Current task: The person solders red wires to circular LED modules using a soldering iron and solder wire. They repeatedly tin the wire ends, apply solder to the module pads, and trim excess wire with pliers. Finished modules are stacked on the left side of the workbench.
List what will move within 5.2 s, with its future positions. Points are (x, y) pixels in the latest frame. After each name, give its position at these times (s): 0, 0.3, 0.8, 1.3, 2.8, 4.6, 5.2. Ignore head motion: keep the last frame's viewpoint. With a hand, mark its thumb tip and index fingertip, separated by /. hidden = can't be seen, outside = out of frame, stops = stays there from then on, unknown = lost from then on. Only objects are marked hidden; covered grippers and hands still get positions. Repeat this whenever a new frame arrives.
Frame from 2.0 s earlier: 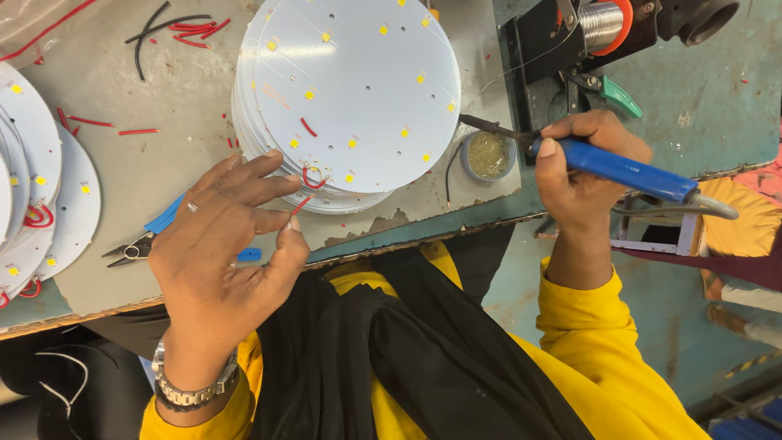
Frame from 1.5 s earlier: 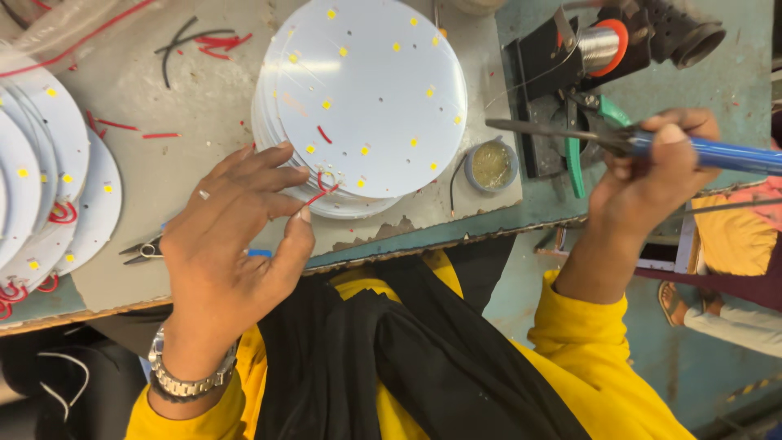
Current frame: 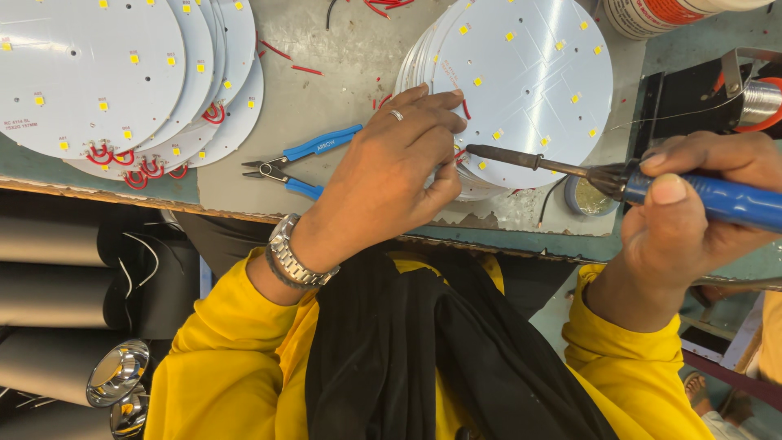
blue soldering iron: (648, 188) (642, 182) (645, 175) (638, 170) (633, 169) hidden hidden
short red wire lead: (459, 154) (459, 150) (456, 152) hidden hidden hidden (438, 155)
left hand: (445, 159)/(441, 153) (444, 156)/(444, 148) (441, 159)/(441, 149) (443, 162)/(442, 147) (441, 159)/(438, 149) (429, 169)/(437, 153) (433, 159)/(425, 152)
right hand: (668, 179)/(685, 166) (667, 176)/(682, 162) (677, 164)/(682, 160) (671, 158)/(675, 152) (655, 154)/(660, 154) unknown

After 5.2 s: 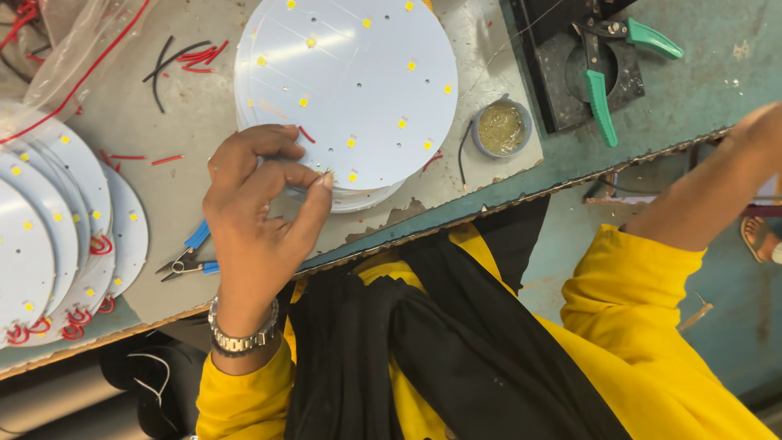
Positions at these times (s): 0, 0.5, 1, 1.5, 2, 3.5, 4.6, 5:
green-handled wire stripper: (604, 55) (604, 55) (604, 55) (621, 53) (648, 126) (397, 171) (409, 167) (415, 158)
short red wire lead: (326, 176) (335, 165) (340, 160) (340, 160) (340, 162) (336, 155) stops
left hand: (325, 182)/(311, 181) (330, 174)/(324, 169) (343, 171)/(333, 162) (343, 171)/(329, 160) (343, 172)/(329, 157) (342, 170)/(331, 163) (340, 165)/(329, 163) (347, 164)/(329, 159)
right hand: outside/(774, 22) (612, 90)/(661, 37) (581, 123)/(630, 34) (599, 115)/(614, 58) (650, 199)/(640, 100) (472, 217)/(427, 139) (478, 213)/(432, 136) (473, 209)/(435, 146)

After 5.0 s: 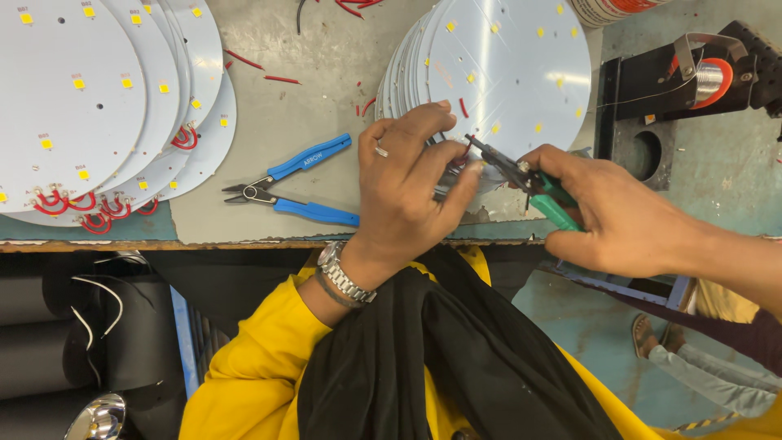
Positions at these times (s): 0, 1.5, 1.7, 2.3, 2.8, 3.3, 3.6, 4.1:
green-handled wire stripper: (529, 181) outside outside stops
small blue flux cup: (568, 177) (568, 177) (568, 177) (568, 177) (646, 158) (492, 109) (490, 114) (496, 103)
short red wire lead: (467, 149) (456, 148) (447, 152) (418, 138) (435, 128) (450, 124) stops
left hand: (467, 164)/(457, 153) (452, 158)/(448, 149) (445, 161)/(443, 148) (415, 145)/(408, 137) (429, 140)/(425, 127) (439, 135)/(434, 125) (445, 137)/(437, 129) (448, 135)/(441, 128)
right hand: (548, 241)/(521, 175) (296, 16)/outside outside (559, 222)/(603, 188) (585, 188)/(716, 142) (472, 145)/(593, 57) (470, 146)/(590, 77) (478, 141)/(600, 54)

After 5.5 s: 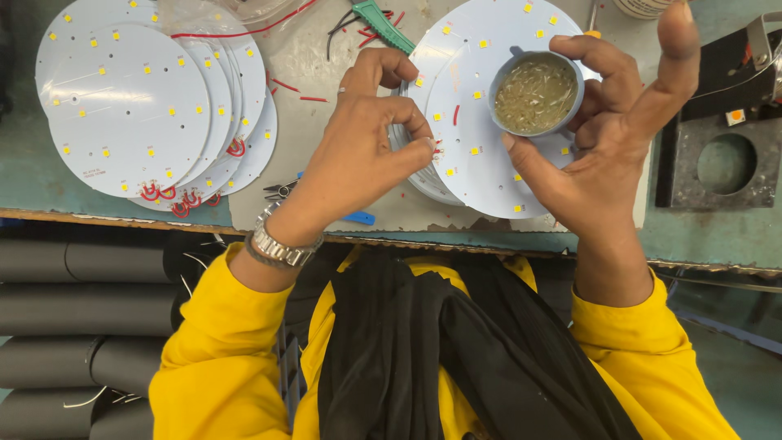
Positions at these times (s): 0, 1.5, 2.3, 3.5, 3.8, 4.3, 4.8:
blue soldering iron: hidden hidden hidden outside outside (772, 210) (733, 222)
small blue flux cup: (535, 94) (557, 94) stops
short red wire lead: (436, 145) (435, 144) (429, 148) (401, 158) (404, 159) (411, 156) (412, 156)
left hand: (430, 153)/(420, 145) (432, 150)/(402, 78) (426, 150)/(396, 79) (398, 158)/(373, 92) (400, 157)/(371, 89) (404, 157)/(379, 87) (402, 159)/(378, 87)
right hand: (511, 137)/(668, 43) (576, 163)/(726, 89) (724, 190)/outside outside outside (767, 193)/outside (703, 199)/(728, 195)

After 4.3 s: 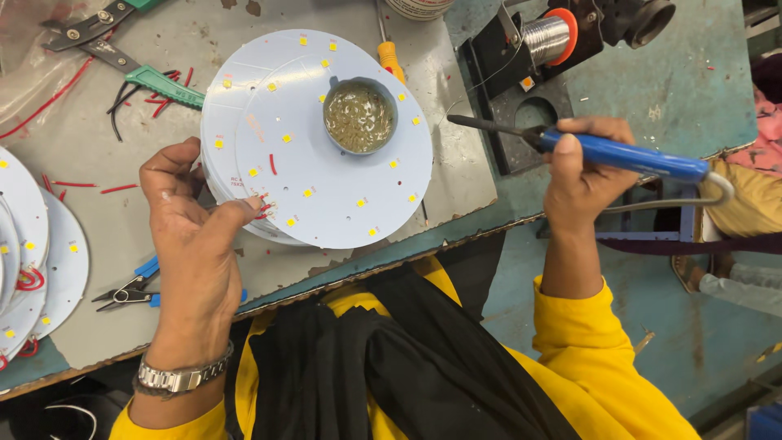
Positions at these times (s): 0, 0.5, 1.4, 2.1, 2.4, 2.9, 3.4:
blue soldering iron: (580, 147) (557, 166) (552, 166) (546, 125) (443, 130) (440, 139) (456, 138)
short red wire lead: (263, 204) (264, 203) (264, 203) (292, 177) (295, 172) stops
left hand: (255, 207)/(196, 146) (255, 210)/(195, 147) (255, 210)/(194, 148) (282, 179)/(222, 127) (284, 174)/(228, 121) stops
right hand: (568, 137)/(580, 130) (529, 156)/(545, 146) (522, 156)/(534, 144) (599, 124)/(582, 110) (460, 125)/(474, 105) (456, 136)/(469, 109) (475, 132)/(486, 108)

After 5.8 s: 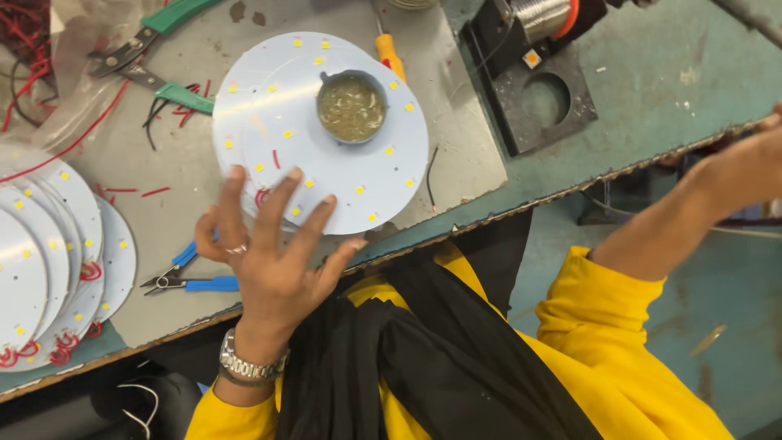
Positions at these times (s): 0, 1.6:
small blue flux cup: (352, 106) (454, 79)
round white LED module: (338, 147) outside
left hand: (354, 237)/(327, 202) outside
right hand: outside/(777, 106) (466, 101)/(470, 58)

